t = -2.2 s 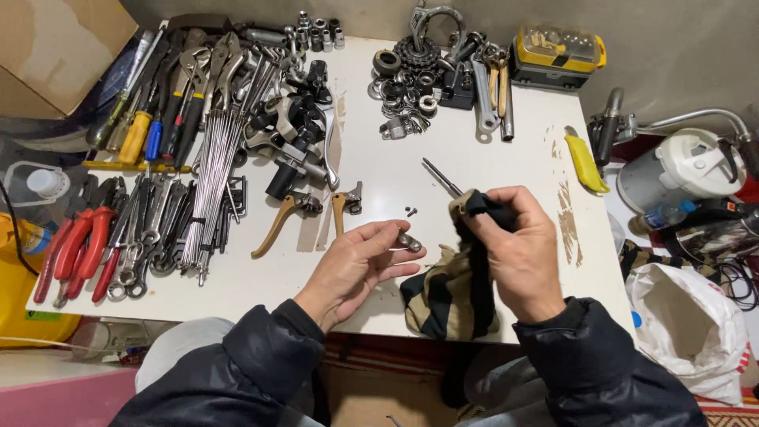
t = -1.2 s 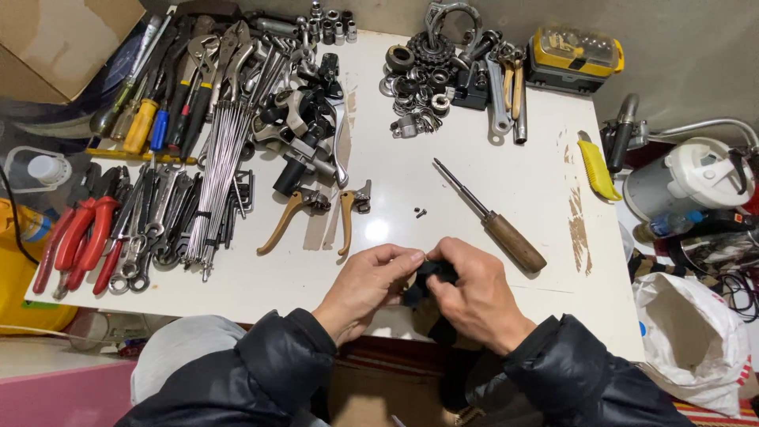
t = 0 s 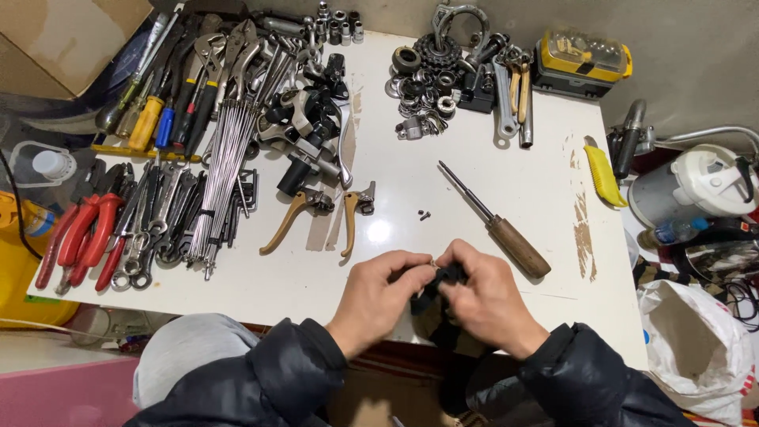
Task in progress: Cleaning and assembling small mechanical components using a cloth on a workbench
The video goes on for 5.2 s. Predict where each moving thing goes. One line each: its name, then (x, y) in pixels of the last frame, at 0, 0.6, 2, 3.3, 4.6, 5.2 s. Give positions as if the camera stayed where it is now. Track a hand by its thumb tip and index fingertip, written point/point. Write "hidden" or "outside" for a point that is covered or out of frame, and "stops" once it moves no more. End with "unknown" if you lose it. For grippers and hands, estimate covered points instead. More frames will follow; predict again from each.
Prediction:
left hand: (430, 272)/(432, 261) (428, 267)/(421, 250) (427, 251)/(422, 269) (419, 258)/(418, 261) (423, 259)/(422, 269) (425, 261)/(425, 276)
right hand: (446, 286)/(442, 277) (450, 284)/(442, 270) (432, 276)/(412, 261) (456, 276)/(447, 261) (431, 271)/(425, 262) (436, 275)/(435, 275)

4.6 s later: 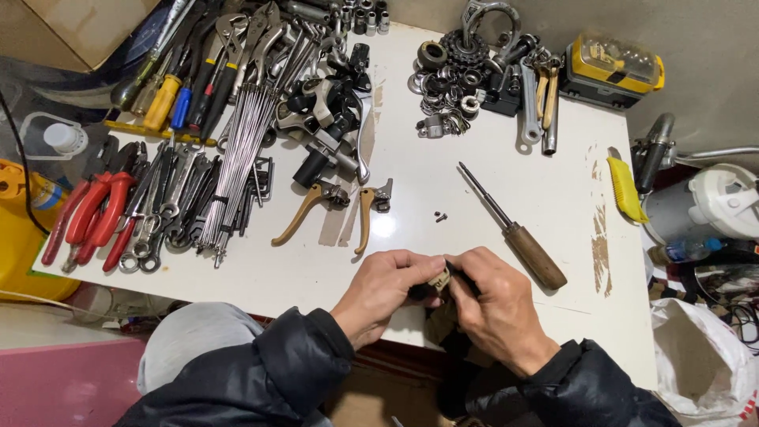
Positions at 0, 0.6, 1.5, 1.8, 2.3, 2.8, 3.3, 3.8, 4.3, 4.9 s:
black and tan camouflage cloth: (444, 301) (444, 301) (442, 299) (450, 299) (455, 302) (447, 304) (458, 309) (459, 310) (449, 305) (446, 305)
left hand: (442, 262)/(439, 271) (443, 264)/(442, 279) (437, 257)/(437, 241) (447, 261)/(436, 225) (444, 256)/(445, 232) (438, 254)/(432, 254) (437, 248)/(434, 257) (439, 250)/(436, 261) (441, 249)/(436, 261) (437, 253)/(427, 262)
right hand: (449, 275)/(443, 265) (454, 279)/(453, 279) (449, 264)/(439, 253) (447, 255)/(436, 253) (465, 257)/(455, 258) (442, 265)/(435, 246) (445, 272)/(448, 258) (454, 256)/(461, 251) (443, 263)/(452, 266) (446, 270)/(433, 266)

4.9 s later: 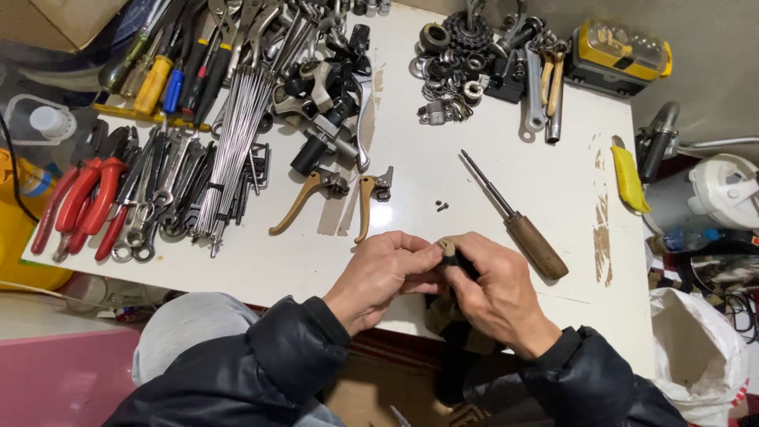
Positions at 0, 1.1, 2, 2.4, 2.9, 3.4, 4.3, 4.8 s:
black and tan camouflage cloth: (448, 297) (461, 303) (449, 299) (445, 299) (445, 296) (447, 297) (470, 291) (446, 289)
small curved metal clamp: hidden (436, 256) hidden hidden hidden hidden (427, 243) hidden
left hand: (439, 244)/(428, 253) (438, 231)/(430, 242) (446, 254)/(438, 265) (443, 256)/(441, 267) (443, 250)/(438, 266) (447, 263)/(449, 268) (418, 224)/(429, 224) (428, 245)/(438, 252)
right hand: (448, 261)/(436, 258) (453, 255)/(446, 224) (450, 265)/(454, 273) (443, 264)/(458, 276) (451, 274)/(457, 273) (452, 270)/(459, 276) (477, 240)/(484, 220) (454, 263)/(442, 245)

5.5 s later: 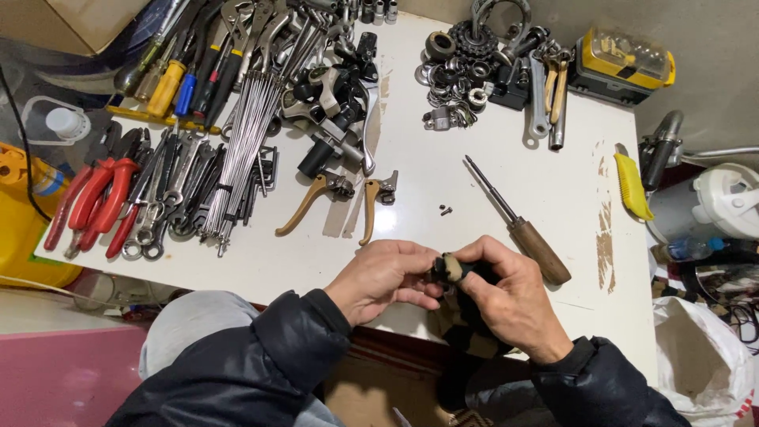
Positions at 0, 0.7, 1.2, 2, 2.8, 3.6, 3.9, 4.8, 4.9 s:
small curved metal clamp: hidden hidden (442, 275) (435, 274) hidden hidden hidden (438, 240) (438, 242)
left hand: (441, 257)/(442, 265) (433, 269)/(433, 277) (444, 258)/(441, 263) (443, 257)/(447, 265) (444, 249)/(449, 257) (442, 268)/(448, 236) (460, 280)/(463, 239) (439, 257)/(439, 231) (439, 259)/(439, 235)
right hand: (455, 271)/(452, 268) (456, 286)/(449, 286) (465, 269)/(473, 264) (462, 274)/(469, 282) (463, 256)/(462, 272) (459, 260)/(444, 249) (467, 253)/(459, 246) (461, 290)/(454, 278) (477, 268)/(472, 249)

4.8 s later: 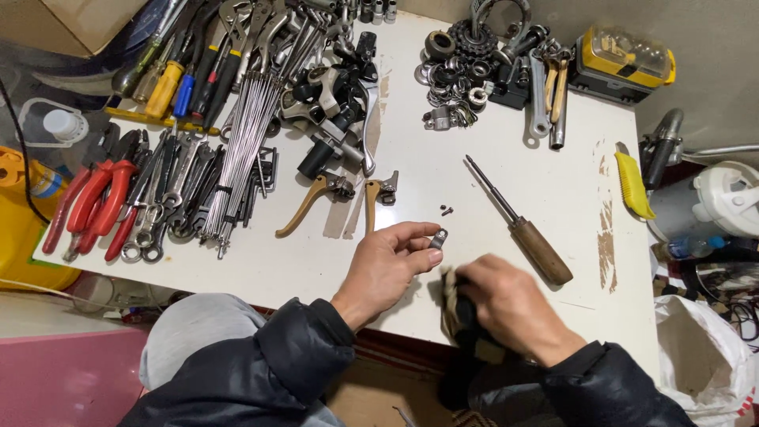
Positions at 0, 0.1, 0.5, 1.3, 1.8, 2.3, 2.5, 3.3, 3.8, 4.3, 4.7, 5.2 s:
black and tan camouflage cloth: (465, 313) (471, 298) (452, 270) (463, 292) (463, 282) (470, 307) (480, 314) (475, 313) (461, 301) (468, 305) stops
left hand: (440, 256)/(440, 230) (440, 257)/(440, 233) (436, 266)/(447, 258) (440, 272)/(445, 267) (446, 264)/(448, 259) (451, 280)/(450, 271) (454, 276)/(456, 268) (447, 271)/(454, 259) (443, 266)/(448, 257) (445, 281)/(436, 286) (447, 266)/(447, 271) (453, 273)/(449, 269)
right hand: (462, 289)/(455, 277) (478, 266)/(473, 247) (466, 258)/(461, 223) (452, 280)/(445, 258) (476, 257)/(463, 244) (465, 266)/(493, 288) (468, 273)/(485, 297) (462, 272)/(482, 298) (459, 269)/(447, 278) (465, 277)/(484, 295) (470, 269)/(488, 291) (468, 261)/(471, 284)

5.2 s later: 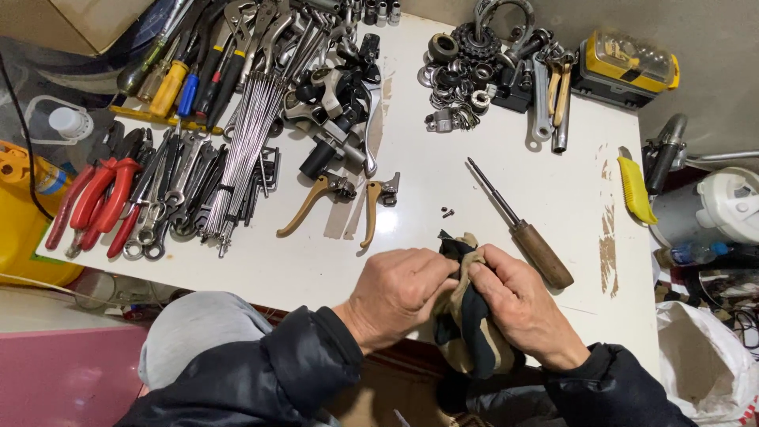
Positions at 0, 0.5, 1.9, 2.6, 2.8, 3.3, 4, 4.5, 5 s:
black and tan camouflage cloth: (471, 308) (466, 311) (470, 305) (470, 273) (453, 266) (472, 255) (454, 255) (460, 269) (459, 265)
left hand: (456, 275)/(452, 271) (459, 282)/(440, 278) (453, 272)/(453, 261) (449, 270)/(458, 260) (447, 272)/(449, 279) (447, 259)/(452, 252) (442, 263)/(448, 272) (456, 275)/(455, 287) (450, 270)/(461, 262)
right hand: (471, 263)/(474, 287) (465, 263)/(472, 286) (469, 262)/(472, 277) (500, 250)/(489, 259) (464, 266)/(452, 269) (493, 237)/(489, 210) (469, 264)/(470, 221) (474, 246)/(466, 228) (469, 250)/(470, 224)

